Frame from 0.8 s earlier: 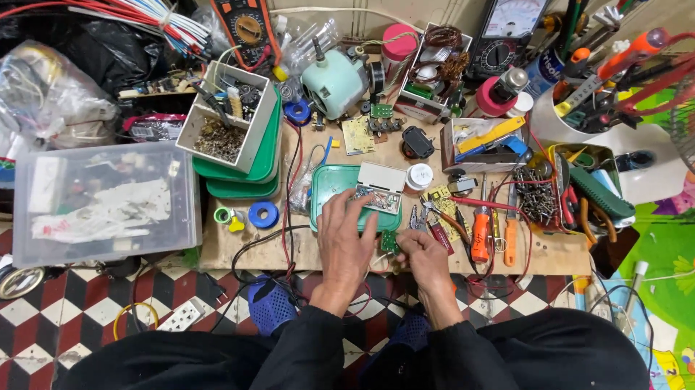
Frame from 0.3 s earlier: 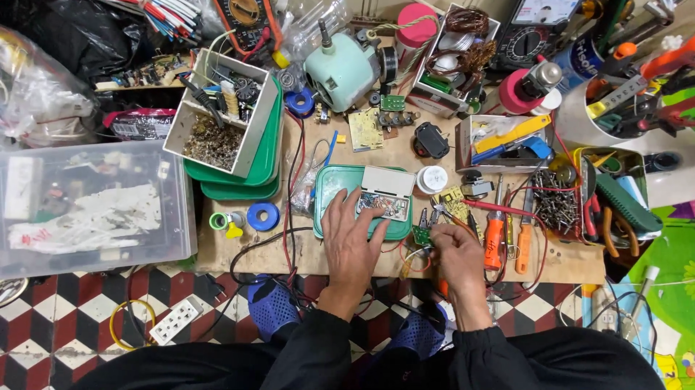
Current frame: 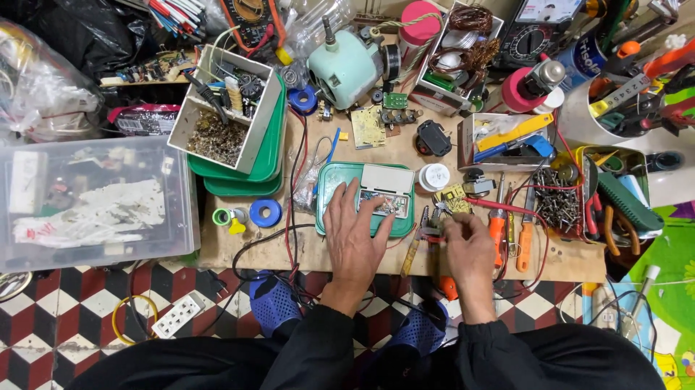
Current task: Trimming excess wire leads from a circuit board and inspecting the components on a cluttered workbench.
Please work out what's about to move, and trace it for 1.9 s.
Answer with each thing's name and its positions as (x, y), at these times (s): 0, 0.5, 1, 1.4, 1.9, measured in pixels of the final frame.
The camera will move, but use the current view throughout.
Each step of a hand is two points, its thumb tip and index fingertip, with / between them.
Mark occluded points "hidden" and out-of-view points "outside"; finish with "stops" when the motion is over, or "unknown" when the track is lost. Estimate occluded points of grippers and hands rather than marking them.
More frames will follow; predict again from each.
small green circuit board with wires: (443, 220) (431, 224) (418, 228) (418, 229) hidden
left hand: (393, 216)/(382, 202) (394, 204)/(358, 162) (390, 204)/(358, 161) (371, 209)/(376, 196) (391, 221)/(374, 196)
right hand: (446, 222)/(450, 218) (446, 211)/(440, 195) (428, 227)/(412, 216) (425, 225)/(416, 212) (421, 226)/(404, 209)

